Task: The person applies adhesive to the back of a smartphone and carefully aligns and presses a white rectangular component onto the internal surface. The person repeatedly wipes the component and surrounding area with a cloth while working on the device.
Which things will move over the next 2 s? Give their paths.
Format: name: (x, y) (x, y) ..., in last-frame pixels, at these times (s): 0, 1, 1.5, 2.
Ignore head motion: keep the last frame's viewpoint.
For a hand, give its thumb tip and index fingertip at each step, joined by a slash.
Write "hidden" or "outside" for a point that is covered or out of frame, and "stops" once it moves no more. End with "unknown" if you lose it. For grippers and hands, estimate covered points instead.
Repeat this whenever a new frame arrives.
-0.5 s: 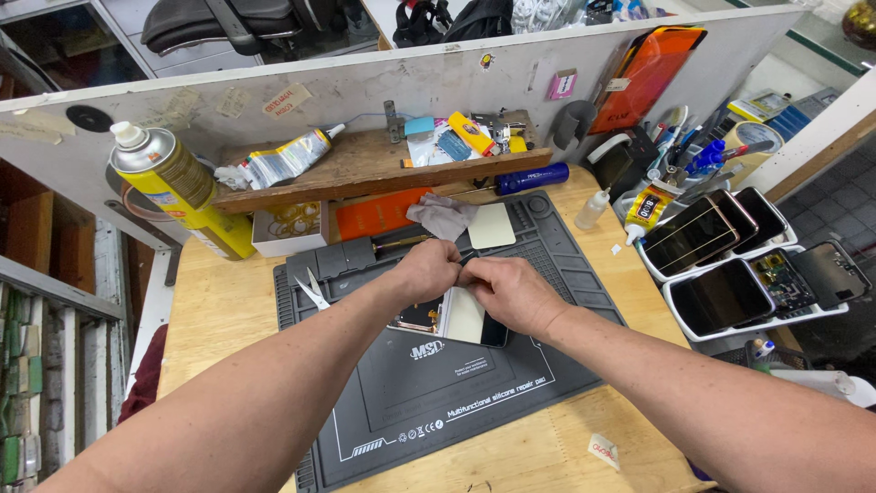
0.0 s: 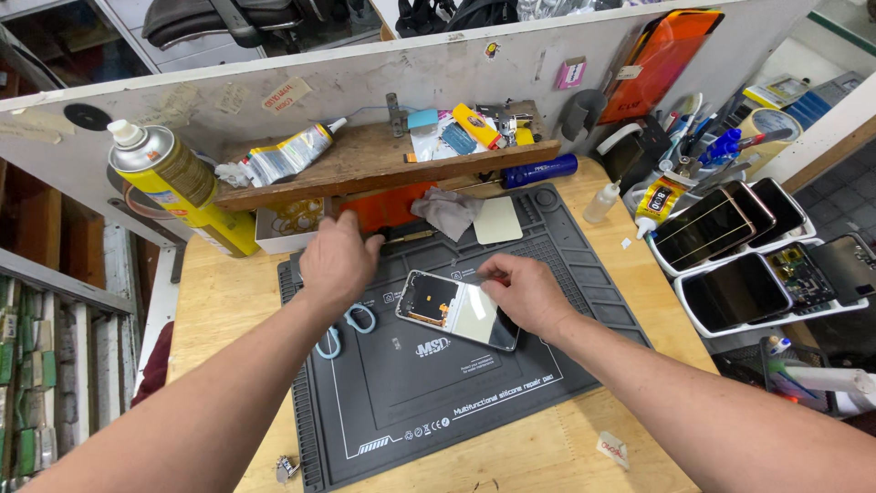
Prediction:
opened smartphone with white back panel: (457, 310) (451, 278) (455, 267) (455, 268)
left hand: (376, 239)/(352, 237) (468, 297)/(464, 279) (471, 283)/(466, 267) (474, 283)/(466, 267)

